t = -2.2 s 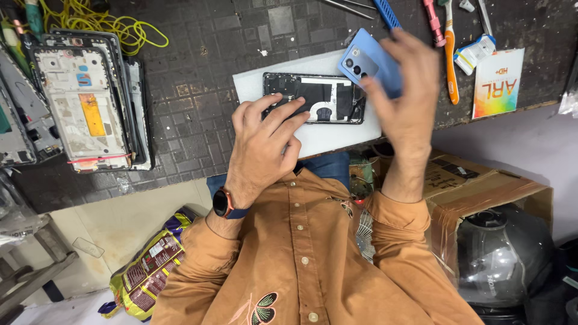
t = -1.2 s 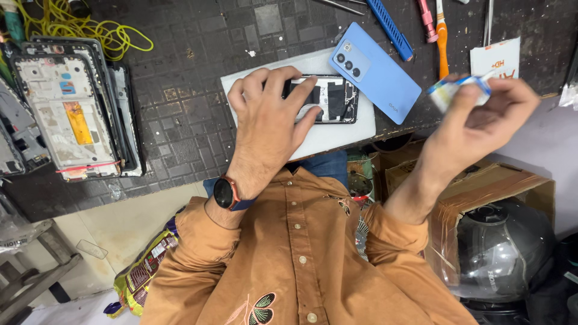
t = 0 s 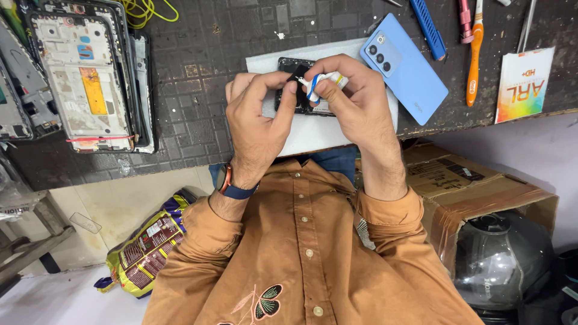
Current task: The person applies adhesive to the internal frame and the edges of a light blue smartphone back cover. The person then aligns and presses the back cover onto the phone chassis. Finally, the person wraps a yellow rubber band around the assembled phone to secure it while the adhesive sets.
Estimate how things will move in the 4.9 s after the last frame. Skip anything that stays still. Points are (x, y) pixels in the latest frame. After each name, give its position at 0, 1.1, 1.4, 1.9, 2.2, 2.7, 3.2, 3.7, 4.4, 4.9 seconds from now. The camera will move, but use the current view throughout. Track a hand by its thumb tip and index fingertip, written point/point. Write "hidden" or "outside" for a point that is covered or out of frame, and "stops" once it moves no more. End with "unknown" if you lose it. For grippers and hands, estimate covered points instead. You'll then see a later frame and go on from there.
white adhesive tube with blue and yellow stripes: (326, 84) (322, 83) (323, 83) (321, 81) (324, 82) (333, 83) (322, 79) (325, 84) (319, 88) (364, 101)
right hand: (313, 80)/(309, 74) (312, 75)/(308, 73) (313, 72)/(308, 71) (310, 71)/(306, 70) (314, 72)/(310, 70) (319, 73)/(316, 72) (311, 69)/(307, 70) (315, 75)/(311, 75) (308, 80)/(303, 78) (356, 90)/(349, 86)

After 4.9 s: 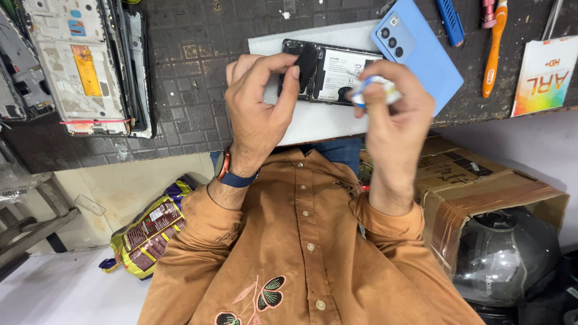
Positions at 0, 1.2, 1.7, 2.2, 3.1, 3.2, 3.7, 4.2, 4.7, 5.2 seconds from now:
white adhesive tube with blue and yellow stripes: (376, 91) (436, 128) (439, 129) (430, 128) (430, 124) (429, 123) (427, 129) (420, 125) (418, 119) (416, 121)
left hand: (294, 70)/(292, 60) (327, 101)/(353, 66) (327, 100)/(346, 61) (356, 113)/(356, 69) (380, 100)/(382, 76) (384, 103)/(388, 80) (380, 109)/(387, 102) (378, 113)/(385, 103) (378, 112)/(380, 105) (378, 113)/(375, 107)
right hand: (368, 80)/(360, 75) (441, 121)/(434, 117) (446, 122)/(442, 117) (421, 125)/(431, 115) (424, 120)/(433, 108) (425, 117)/(435, 104) (423, 121)/(427, 122) (414, 117)/(403, 113) (415, 111)/(402, 111) (412, 114)/(399, 116)

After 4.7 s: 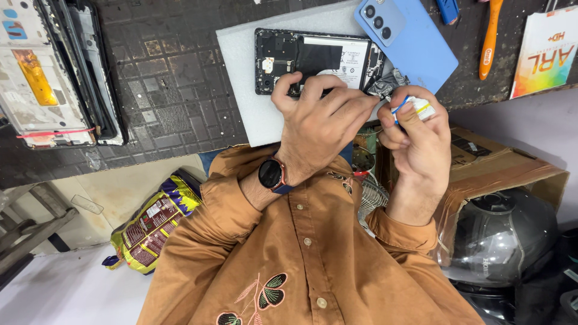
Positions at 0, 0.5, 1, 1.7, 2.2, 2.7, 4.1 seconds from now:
white adhesive tube with blue and yellow stripes: (414, 109) (412, 112) (415, 111) (422, 108) (420, 111) (431, 106) (428, 119)
right hand: (410, 101)/(397, 101) (407, 104)/(393, 107) (409, 102)/(397, 104) (411, 97)/(402, 101) (415, 98)/(405, 100) (420, 92)/(412, 97) (426, 108)/(413, 115)

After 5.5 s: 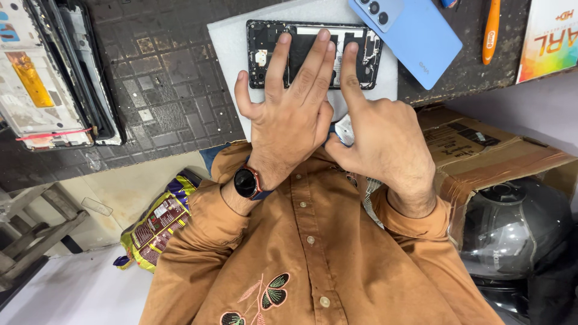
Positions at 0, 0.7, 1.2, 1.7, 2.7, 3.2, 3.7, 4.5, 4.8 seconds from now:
light blue phone back cover: (406, 28) (406, 28) (406, 28) (415, 12) (310, 144) (277, 108) (259, 108) (269, 128) (273, 123)
white adhesive tube with blue and yellow stripes: (344, 130) (340, 139) (368, 135) (445, 75) (430, 144) (438, 139) (404, 136) (414, 130) (409, 131)
left hand: (314, 94)/(324, 49) (311, 91)/(323, 46) (316, 98)/(308, 61) (312, 110)/(307, 83) (342, 156)/(351, 89) (304, 136)/(332, 93) (284, 134)/(308, 92) (292, 150)/(313, 110) (292, 153)/(315, 113)
right hand: (339, 133)/(354, 48) (333, 143)/(353, 60) (366, 131)/(355, 114) (421, 70)/(449, 46) (380, 139)/(425, 124) (436, 139)/(434, 119) (413, 126)/(416, 113) (404, 132)/(409, 122) (397, 139)/(400, 132)

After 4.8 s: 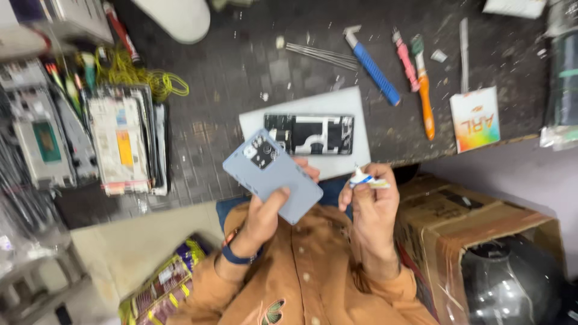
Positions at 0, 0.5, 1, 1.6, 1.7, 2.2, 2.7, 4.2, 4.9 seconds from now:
light blue phone back cover: (273, 176) (283, 174) (293, 171) (289, 187) (288, 185) (281, 183) (281, 198) (295, 175) (303, 180)
white adhesive tube with blue and yellow stripes: (368, 181) (359, 178) (344, 183) (355, 183) (353, 183) (340, 185) (349, 183) stops
left hand: (285, 194)/(301, 168) (303, 184)/(312, 162) (329, 191)/(327, 171) (328, 186)/(329, 179) (327, 186)/(327, 179) (321, 185)/(319, 177) (319, 184)/(317, 178) (319, 194)/(324, 174) (315, 195)/(326, 175)
right hand: (360, 186)/(364, 183) (350, 176)/(355, 175) (359, 177)/(344, 184) (361, 180)/(354, 180) (365, 180)/(349, 177) (337, 180)/(345, 188) (322, 191)/(346, 177) (335, 182)/(340, 184) (342, 179)/(336, 171)

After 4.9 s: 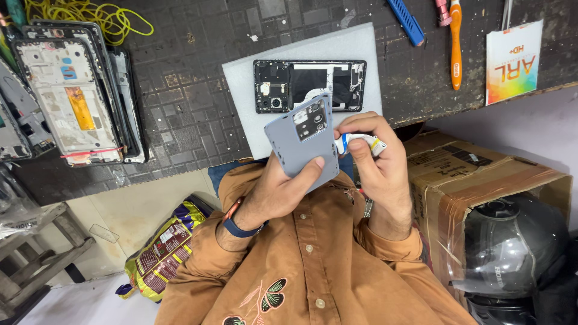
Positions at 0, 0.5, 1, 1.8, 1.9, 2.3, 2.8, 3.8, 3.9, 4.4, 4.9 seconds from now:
light blue phone back cover: (304, 144) (292, 119) (303, 121) (320, 135) (320, 136) (320, 137) (323, 136) (317, 134) (318, 134) (315, 132) (310, 128)
white adhesive tube with blue and yellow stripes: (359, 143) (364, 143) (357, 150) (323, 177) (322, 177) (319, 181) (322, 180) (320, 178) (320, 178) (317, 181) (316, 183)
left hand: (319, 159)/(331, 135) (305, 139)/(320, 114) (308, 142)/(328, 122) (252, 137)/(330, 105) (247, 141)/(332, 109) (243, 148)/(332, 114) (245, 154)/(338, 119) (241, 160)/(335, 117) (241, 160)/(334, 117) (239, 158)/(327, 111) (234, 153)/(312, 100)
right hand: (352, 141)/(345, 130) (354, 141)/(350, 127) (347, 149)/(351, 137) (309, 171)/(300, 172) (306, 170)/(299, 172) (303, 176)/(296, 183) (305, 177)/(299, 184) (303, 178)/(299, 185) (302, 177)/(299, 185) (300, 181)/(297, 187) (299, 182)/(295, 190)

